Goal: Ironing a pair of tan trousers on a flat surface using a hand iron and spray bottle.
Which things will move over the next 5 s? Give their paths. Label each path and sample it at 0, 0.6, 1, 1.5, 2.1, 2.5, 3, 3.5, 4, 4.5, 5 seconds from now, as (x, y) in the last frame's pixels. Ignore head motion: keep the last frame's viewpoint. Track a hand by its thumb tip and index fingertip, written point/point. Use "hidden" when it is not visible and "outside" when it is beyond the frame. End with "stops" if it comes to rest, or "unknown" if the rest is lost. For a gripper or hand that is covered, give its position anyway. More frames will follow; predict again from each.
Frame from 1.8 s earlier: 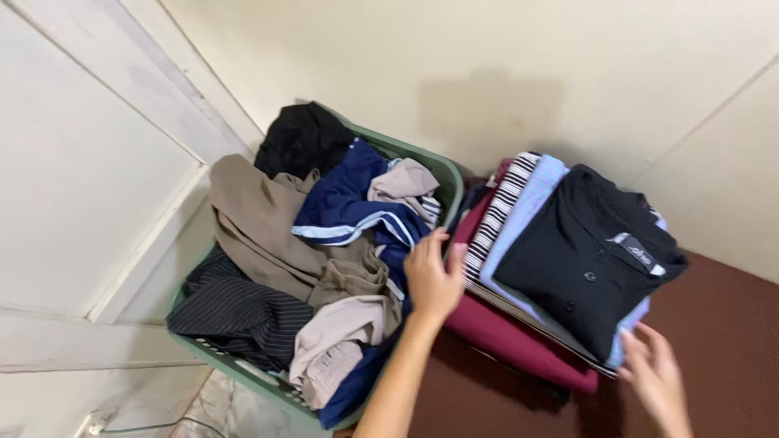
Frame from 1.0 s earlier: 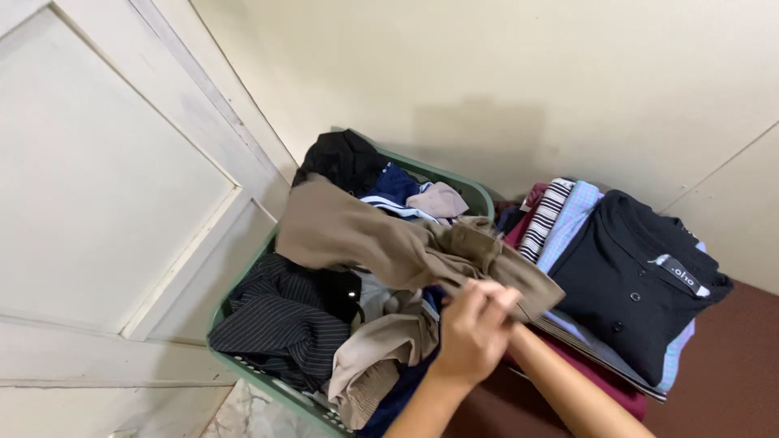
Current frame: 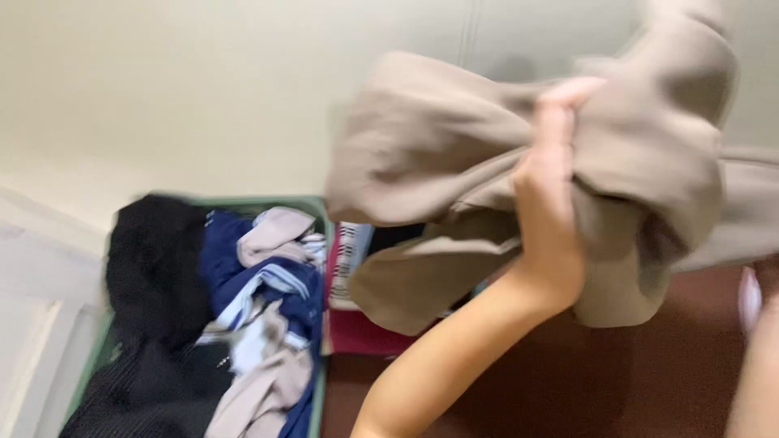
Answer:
tan trousers: (536, 183) outside (584, 254) (576, 262) (583, 250) (632, 204) (636, 127) (541, 237) (507, 248) (513, 236) (493, 284)
left hand: (568, 190)/(560, 147) (608, 55)/outside (498, 232)/(494, 197) (622, 364)/(627, 302) (690, 297)/(702, 250) (573, 151)/(617, 107) (497, 27)/outside (427, 291)/(455, 265) (557, 337)/(577, 302) (550, 292)/(567, 271) (463, 391)/(463, 386)
right hand: (758, 212)/(746, 204) outside (716, 345)/(697, 297) outside (654, 273)/(664, 266) outside outside (761, 280)/(732, 258) outside (656, 294)/(642, 273) outside

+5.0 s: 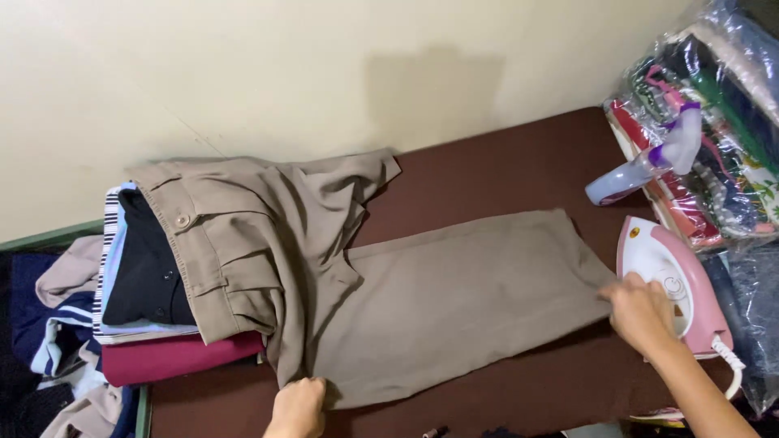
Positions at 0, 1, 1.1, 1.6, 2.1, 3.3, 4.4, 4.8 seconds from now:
tan trousers: (341, 286) (343, 275) (337, 277) (327, 277) (335, 285) (341, 284) (326, 266) (326, 266)
pink and white iron: (672, 287) (672, 287) (672, 287) (672, 287) (672, 287) (672, 287) (658, 281) (689, 294)
left hand: (312, 397)/(316, 392) (330, 263)/(326, 262) (318, 264)/(315, 263) (420, 376)/(400, 332) (338, 407)/(354, 370) (358, 260)/(356, 259) (404, 310)/(385, 281) (425, 371)/(390, 319)
right hand: (627, 296)/(604, 287) (392, 391)/(390, 379) (370, 397)/(366, 391) (561, 278)/(586, 262) (593, 316)/(609, 298) (569, 237)/(573, 241) (673, 289)/(704, 260) (689, 296)/(714, 269)

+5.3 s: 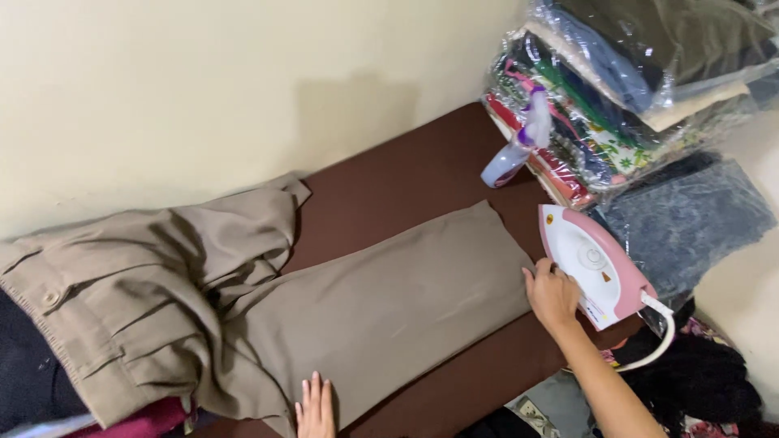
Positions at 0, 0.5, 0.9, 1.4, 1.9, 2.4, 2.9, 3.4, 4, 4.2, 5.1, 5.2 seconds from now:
tan trousers: (262, 310) (289, 321) (278, 320) stops
spray bottle with purple nozzle: (519, 144) (519, 144) (519, 144) (519, 144) (504, 196) (430, 391) (549, 409) (635, 396) (572, 279) (524, 147) (489, 102) (489, 102)
left hand: (329, 402)/(323, 377) (316, 285)/(310, 267) (300, 279)/(285, 280) (344, 322)/(313, 301) (321, 369)/(284, 362) (281, 413)/(260, 392) (317, 381)/(281, 372) (321, 376)/(286, 366) (354, 337)/(324, 322) (366, 337)/(326, 323) (368, 330)/(333, 316) (368, 332)/(333, 318)
right hand: (526, 271)/(542, 273) (502, 200)/(509, 204) (507, 203)/(518, 205) (495, 219)/(524, 201) (490, 188)/(480, 158) (422, 392)/(423, 378) (529, 396)/(518, 373) (617, 377)/(616, 353) (557, 265)/(557, 241) (517, 128)/(532, 105) (613, 260)/(632, 255) (609, 255)/(630, 242)

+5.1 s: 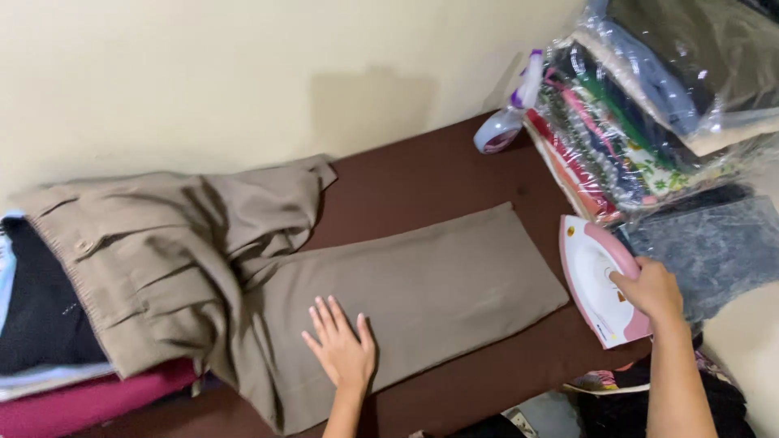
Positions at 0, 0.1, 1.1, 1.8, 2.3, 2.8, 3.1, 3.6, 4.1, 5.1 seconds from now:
pink and white iron: (602, 282) (599, 266) (349, 369) (328, 360) (322, 378) (320, 384) (311, 341) (328, 346) (346, 355) (382, 346)
left hand: (360, 318)/(327, 300) (359, 320)/(327, 302) (321, 351)/(302, 327) (320, 359)/(298, 328) (319, 361)/(298, 330) (320, 358)/(298, 331) (320, 360)/(297, 332) (317, 358)/(298, 332) (318, 359)/(297, 332) (331, 339)/(308, 317)
right hand: (607, 277)/(625, 275) (604, 271)/(626, 261) (386, 348)/(393, 322) (368, 335)/(379, 318) (352, 337)/(370, 321) (343, 342)/(340, 307) (331, 295)/(329, 266) (345, 299)/(344, 270) (353, 312)/(353, 280) (382, 309)/(401, 301)

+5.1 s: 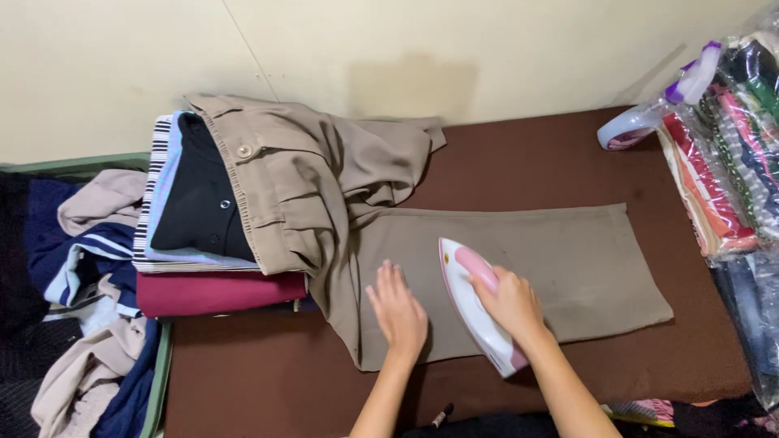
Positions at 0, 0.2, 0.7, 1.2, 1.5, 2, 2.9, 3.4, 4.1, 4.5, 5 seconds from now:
pink and white iron: (483, 304) (493, 304) (511, 303) (526, 303) (527, 301) (555, 288) (546, 274) (535, 249) (532, 263) (519, 278) (575, 268)
left hand: (407, 295)/(390, 269) (440, 277)/(433, 248) (450, 277)/(438, 248) (450, 276)/(438, 247) (449, 277)/(436, 247) (447, 277)/(434, 247) (428, 273)/(412, 245) (417, 279)/(392, 249) stops
right hand: (470, 277)/(486, 276) (481, 276)/(497, 275) (502, 275)/(517, 277) (515, 276)/(528, 275) (518, 275)/(530, 271) (547, 260)/(560, 262) (542, 281)/(537, 257) (533, 243)/(541, 235) (535, 260)/(535, 253) (525, 274)/(523, 264) (580, 272)/(581, 261)

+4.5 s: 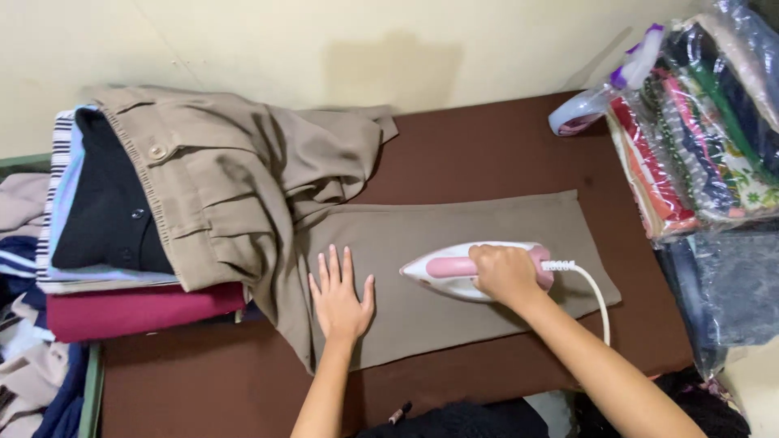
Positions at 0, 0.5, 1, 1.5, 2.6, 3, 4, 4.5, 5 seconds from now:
pink and white iron: (477, 270) (533, 257) (550, 243) (521, 231) (477, 253) (485, 313) (471, 308) (560, 301) (522, 297)
left hand: (370, 278)/(345, 247) (369, 276)/(344, 245) (370, 275)/(346, 245) (369, 274)/(344, 245) (370, 277)/(344, 247) (371, 275)/(346, 246) (361, 277)/(336, 246) (361, 280)/(336, 246) (431, 287)/(415, 249)
right hand: (483, 266)/(481, 256) (537, 261)/(538, 250) (553, 243)/(556, 233) (522, 227)/(525, 218) (477, 248)/(478, 244) (486, 322)/(486, 309) (457, 310)/(467, 291) (568, 280)/(591, 264) (530, 273)/(558, 245)

